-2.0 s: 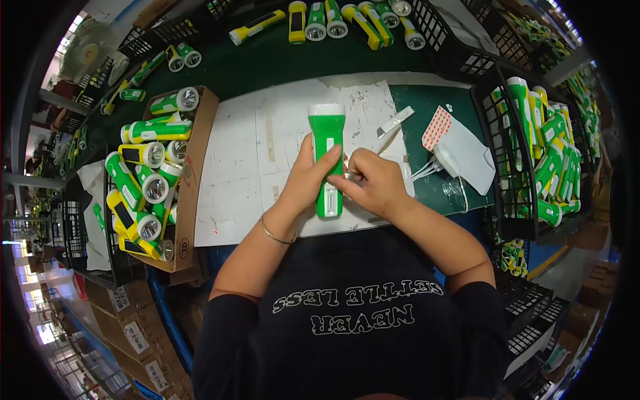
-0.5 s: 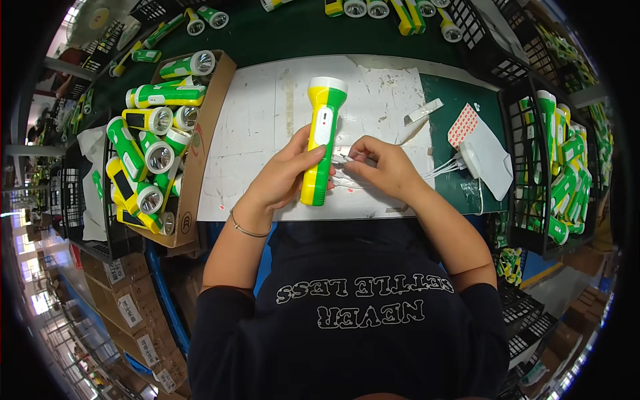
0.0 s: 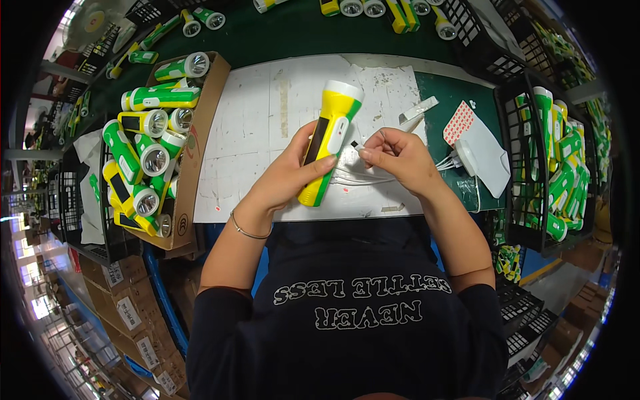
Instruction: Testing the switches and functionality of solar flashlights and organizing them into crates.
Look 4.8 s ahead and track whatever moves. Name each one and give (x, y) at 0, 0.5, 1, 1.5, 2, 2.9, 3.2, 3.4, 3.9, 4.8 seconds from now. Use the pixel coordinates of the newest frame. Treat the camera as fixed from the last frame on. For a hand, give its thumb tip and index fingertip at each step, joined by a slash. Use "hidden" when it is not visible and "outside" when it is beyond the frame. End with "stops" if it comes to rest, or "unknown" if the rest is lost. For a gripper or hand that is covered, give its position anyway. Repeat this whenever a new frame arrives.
green and yellow solar flashlight: (329, 144) (341, 140) (329, 126) (444, 123) (562, 124) stops
green and yellow solar flashlight: (409, 13) (409, 13) (409, 13) (409, 13) (409, 13) (346, 100) (335, 128) (332, 133) (341, 137) (333, 146)
white charging cable: (360, 149) (364, 143) (360, 150) (335, 155) (335, 155) hidden hidden hidden hidden hidden
left hand: (335, 157)/(326, 125) (347, 168)/(330, 124) (329, 152)/(313, 107) (347, 162)/(349, 110) (335, 145)/(340, 111) (330, 68)/(371, 69) (325, 97)/(355, 106) (327, 105)/(350, 118) (344, 118)/(356, 124) (346, 132)/(347, 126)
right hand: (360, 156)/(361, 154) (368, 150)/(371, 153) (364, 157)/(367, 161) (497, 125)/(494, 112) (574, 133)/(588, 139) (385, 126)/(367, 137) (385, 149)/(373, 151) (385, 156)/(372, 156) (374, 172)/(379, 165) (368, 143)/(394, 152)

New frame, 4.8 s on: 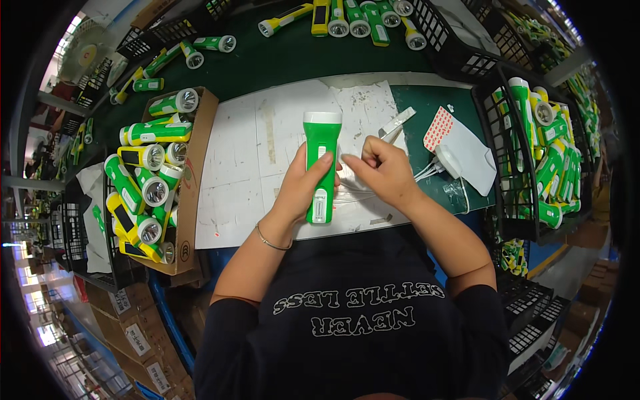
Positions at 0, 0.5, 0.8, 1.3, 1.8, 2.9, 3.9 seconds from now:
green and yellow solar flashlight: (321, 167) (337, 169) (330, 175) (301, 161) (321, 156) (363, 100) hidden
white charging cable: hidden hidden hidden (327, 164) (342, 158) hidden hidden
left hand: (326, 153)/(328, 147) (301, 193)/(306, 164) (303, 202)/(303, 171) (311, 186)/(291, 155) (319, 184)/(303, 146) (332, 162)/(326, 115) (306, 135)/(298, 112)
right hand: (348, 161)/(374, 166) (372, 185)/(361, 136) (368, 189)/(355, 139) (325, 169)/(331, 163) (342, 164)/(344, 165) (395, 168)/(408, 146) (405, 50)/(418, 36)

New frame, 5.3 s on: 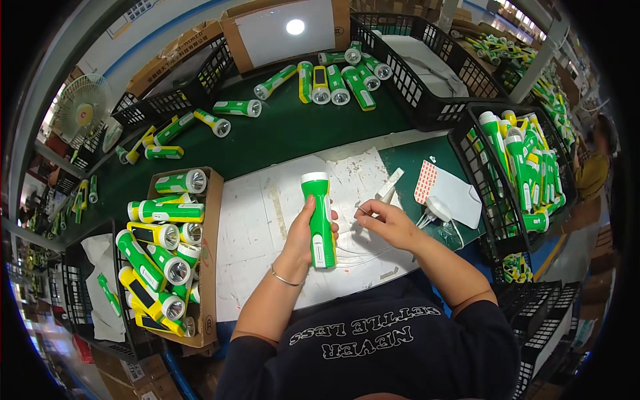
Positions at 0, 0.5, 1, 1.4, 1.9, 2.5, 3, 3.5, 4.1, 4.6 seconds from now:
green and yellow solar flashlight: (319, 220) (324, 219) (314, 215) (325, 228) (331, 238) (311, 226) (330, 221) (310, 204) (536, 146) (532, 143)
white charging cable: hidden hidden hidden hidden (335, 259) (335, 227) (348, 219) (355, 232) (337, 250) (337, 250)
left hand: (307, 197)/(328, 203) (315, 199)/(328, 199) (302, 196)/(319, 197) (335, 220)/(327, 211) (297, 267)/(293, 247) (321, 250)/(300, 227) (339, 247)/(317, 221) (330, 227)/(306, 205) (345, 218)/(333, 188) (323, 209)/(313, 190)
right hand: (360, 222)/(357, 221) (340, 240)/(343, 234) (330, 267)/(344, 260) (352, 207)/(364, 198) (369, 243)/(357, 202) (337, 233)/(335, 228) (349, 228)/(349, 227) (357, 238)/(357, 225) (528, 160)/(537, 173) (381, 107)/(392, 96)

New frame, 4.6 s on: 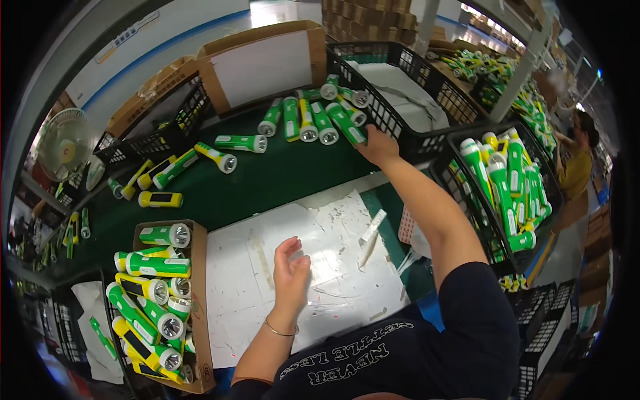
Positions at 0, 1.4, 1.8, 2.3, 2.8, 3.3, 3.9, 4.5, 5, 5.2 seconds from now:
green and yellow solar flashlight: (345, 124) (307, 265) (315, 265) (304, 260) (311, 274) (316, 282) (294, 275) (313, 269) (387, 211) (529, 168)
white charging cable: (324, 299) (324, 299) (324, 299) (324, 299) (324, 299) (324, 299) (319, 275) (329, 268) (316, 294) (316, 294)
left hand: (307, 260)/(296, 241) (294, 248)/(314, 252) (303, 249)/(317, 246) (285, 246)/(305, 243) (319, 267)/(316, 259) (286, 313)/(281, 290) (307, 297)/(286, 275) (316, 294)/(298, 269) (322, 285)/(309, 243) (312, 274)/(311, 245)
right hand: (360, 146)/(371, 132) (345, 282)/(347, 277) (326, 287)/(332, 285) (339, 333)/(350, 328) (339, 253)/(353, 252) (358, 284)/(346, 249) (323, 280)/(324, 274) (331, 275)/(330, 272) (401, 262)/(410, 237) (514, 194)/(523, 198)

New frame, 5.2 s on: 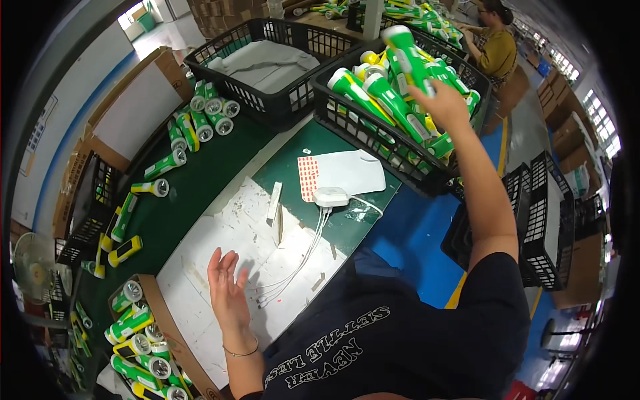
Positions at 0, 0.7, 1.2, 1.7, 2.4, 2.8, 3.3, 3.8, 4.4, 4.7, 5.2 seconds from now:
green and yellow solar flashlight: (412, 62) (398, 71) stops
green and yellow solar flashlight: (201, 125) (214, 125) (207, 163) (221, 272) (219, 273) (217, 272) (216, 274) (221, 277) (231, 286) (220, 287) (227, 275)
white charging cable: (254, 288) (254, 288) (254, 288) (254, 288) (254, 288) (254, 288) (254, 288) (254, 288) (253, 288) (253, 288) (246, 265)
left hand: (219, 276)/(216, 250) (207, 264)/(204, 253) (215, 266)/(207, 253) (208, 261)/(228, 252) (211, 259)/(224, 254) (202, 261)/(219, 254) (214, 258)/(219, 252) (236, 296)/(218, 279) (248, 301)/(229, 287) (242, 299)/(219, 289) (253, 287)/(223, 278)
right hand: (408, 97)/(427, 96) (231, 142)/(225, 123) (235, 165)/(216, 152) (226, 251)/(207, 227) (248, 269)/(252, 263) (271, 295)/(274, 292) (233, 273)/(249, 259) (252, 265)/(230, 237) (251, 280)/(240, 251) (254, 291)/(253, 281) (249, 271)/(249, 269)

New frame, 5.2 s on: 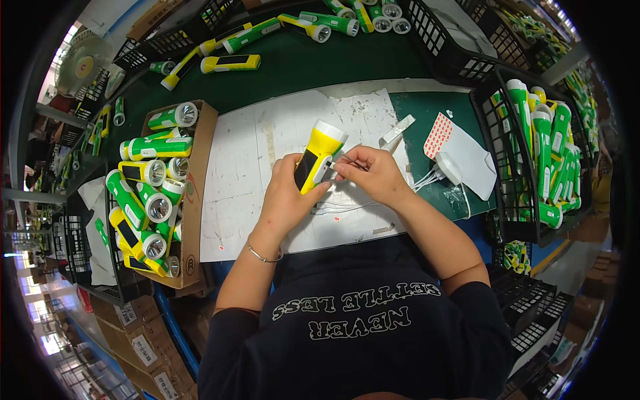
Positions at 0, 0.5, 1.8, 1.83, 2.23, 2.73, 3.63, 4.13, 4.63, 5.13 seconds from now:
green and yellow solar flashlight: (317, 159) (315, 147) (573, 153) (573, 154) (583, 146) (592, 173) hidden hidden hidden hidden
white charging cable: (335, 164) (339, 167) (330, 203) (330, 203) hidden hidden hidden hidden hidden hidden
left hand: (324, 188)/(300, 159) (316, 170)/(292, 145) (327, 142)/(323, 120) (329, 141)/(325, 120) (344, 132)/(340, 114) (361, 130)/(358, 114) (331, 127)/(329, 114) (293, 125)/(289, 114) (293, 123)/(290, 113) (333, 117)/(330, 105)
right hand: (336, 171)/(335, 169) (341, 175)/(341, 174) (557, 169)/(575, 171) (557, 169)/(576, 170) (573, 155)/(586, 166) (538, 156)/(564, 142) (563, 88)/(570, 80) (374, 44)/(372, 31) (590, 145)/(595, 156) (573, 159)/(579, 172)

